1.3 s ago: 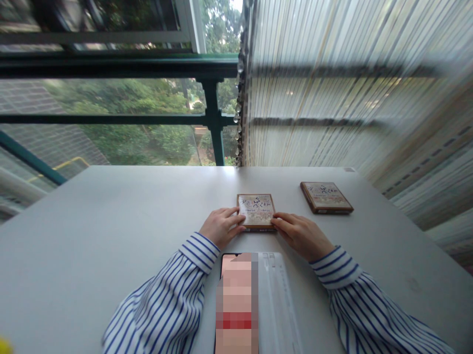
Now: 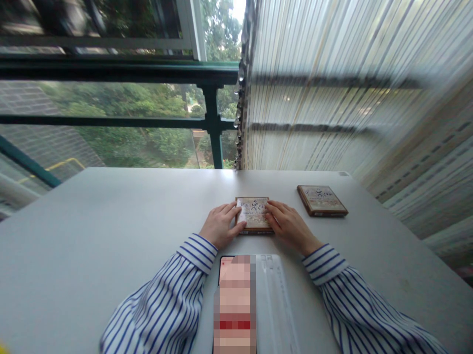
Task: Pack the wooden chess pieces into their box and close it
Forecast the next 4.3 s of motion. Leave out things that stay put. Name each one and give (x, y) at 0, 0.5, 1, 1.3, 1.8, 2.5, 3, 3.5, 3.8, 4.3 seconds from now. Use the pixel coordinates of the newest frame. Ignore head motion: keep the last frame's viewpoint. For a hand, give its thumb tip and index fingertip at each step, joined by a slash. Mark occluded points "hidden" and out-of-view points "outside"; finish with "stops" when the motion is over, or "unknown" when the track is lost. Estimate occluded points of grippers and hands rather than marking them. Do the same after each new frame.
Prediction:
left hand: (244, 224)/(243, 209) (244, 218)/(243, 210) (248, 213)/(249, 201) (249, 214)/(249, 201) (249, 215)/(250, 201) (248, 214)/(250, 202) (246, 215)/(248, 204) (245, 214)/(248, 204) (245, 215)/(246, 205) (241, 218)/(243, 208)
right hand: (269, 216)/(264, 206) (263, 214)/(259, 202) (262, 214)/(258, 202) (263, 214)/(258, 202) (258, 214)/(253, 201) (258, 214)/(252, 202) (252, 220)/(250, 204) (261, 224)/(260, 209) (261, 224)/(260, 209) (248, 222)/(248, 206)

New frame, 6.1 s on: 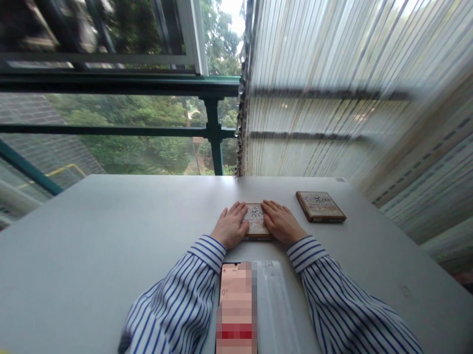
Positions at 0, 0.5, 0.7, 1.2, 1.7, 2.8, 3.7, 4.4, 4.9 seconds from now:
left hand: (247, 222)/(248, 207) (247, 222)/(248, 207) (240, 214)/(240, 206) (236, 220)/(238, 214) (239, 220)/(241, 215) (235, 216)/(234, 211) (238, 216)/(235, 211) stops
right hand: (265, 215)/(260, 204) (266, 220)/(264, 209) (265, 219)/(264, 208) (271, 219)/(268, 214) (271, 220)/(267, 217) stops

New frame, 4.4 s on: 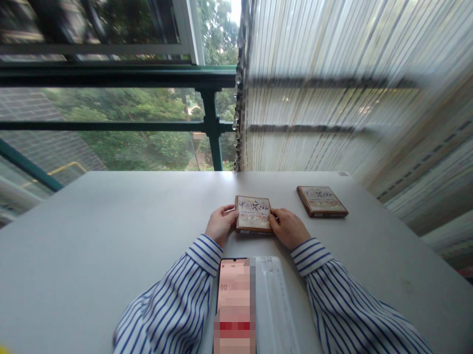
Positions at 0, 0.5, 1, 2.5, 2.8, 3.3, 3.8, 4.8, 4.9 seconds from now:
left hand: (240, 212)/(236, 206) (241, 211)/(236, 206) (242, 211)/(238, 206) (244, 210)/(245, 211) (245, 211)/(245, 212) (243, 211)/(246, 211) (243, 211)/(245, 210) (240, 207)/(242, 207) (240, 207)/(242, 207)
right hand: (271, 215)/(268, 214) (271, 215)/(269, 214) (271, 215)/(268, 213) (270, 215)/(269, 213) (271, 215)/(269, 212) (272, 214)/(269, 211) (272, 213)/(269, 210) (277, 208)/(272, 209) (276, 208)/(272, 208)

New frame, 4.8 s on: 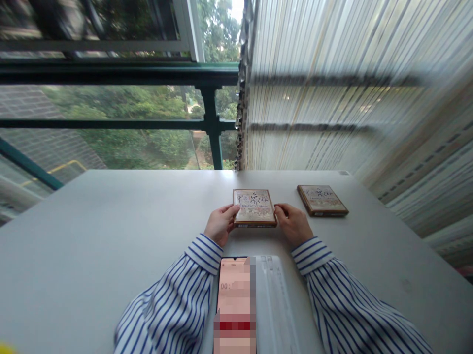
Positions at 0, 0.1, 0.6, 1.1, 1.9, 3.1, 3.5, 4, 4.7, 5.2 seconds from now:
flat square wooden chess box with printed lid: (254, 207) (254, 207) (256, 208) (256, 209) (256, 209) (267, 211) (279, 214) (293, 217) (316, 224) (329, 232)
left hand: (240, 206)/(242, 206) (241, 206)/(243, 205) (241, 207)/(243, 205) (241, 208)/(243, 206) (238, 208)/(242, 206) (249, 211)/(250, 210) (259, 213)/(252, 208) (273, 215)/(266, 210) (294, 220)/(288, 217) (308, 227)/(304, 224)
right hand: (277, 207)/(272, 208) (277, 207)/(272, 207) (275, 204)/(272, 204) (275, 205)/(272, 203) (274, 206)/(272, 204) (288, 209)/(287, 206) (302, 212)/(300, 208) (318, 215)/(315, 211) (343, 222)/(338, 217) (355, 228)/(352, 225)

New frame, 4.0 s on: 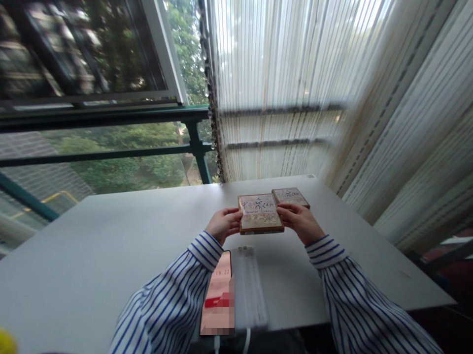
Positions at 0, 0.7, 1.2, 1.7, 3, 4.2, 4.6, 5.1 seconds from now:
flat square wooden chess box with printed lid: (260, 213) (277, 216) (288, 221) (299, 223) (306, 228) stops
left hand: (244, 213)/(240, 211) (260, 215)/(257, 214) (272, 220)/(270, 218) (285, 222)/(280, 220) (293, 227)/(290, 227) (307, 239)/(297, 228) (308, 240)/(297, 229) (309, 250)/(296, 223)
right hand: (277, 209)/(277, 207) (294, 211)/(293, 209) (304, 215)/(304, 214) (315, 217)/(313, 215) (320, 223)/(318, 222) (319, 223)/(316, 223) (322, 225)/(318, 224) (322, 249)/(318, 228)

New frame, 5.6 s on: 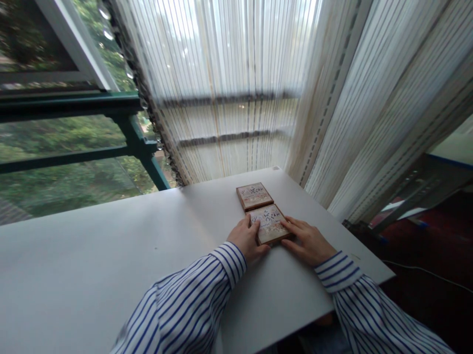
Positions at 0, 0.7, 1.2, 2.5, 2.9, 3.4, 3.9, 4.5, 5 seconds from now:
left hand: (269, 248)/(258, 220) (268, 248)/(258, 220) (269, 239)/(259, 218) (271, 240)/(261, 216) (271, 242)/(262, 216) (269, 243)/(259, 218) (268, 244)/(260, 218) (252, 211)/(248, 200) (252, 213)/(249, 201)
right hand: (285, 240)/(280, 221) (283, 240)/(279, 221) (272, 222)/(268, 209) (270, 226)/(264, 210) (280, 227)/(278, 211) (282, 228)/(278, 213) (277, 224)/(274, 209) (266, 204)/(263, 195) (274, 205)/(270, 196)

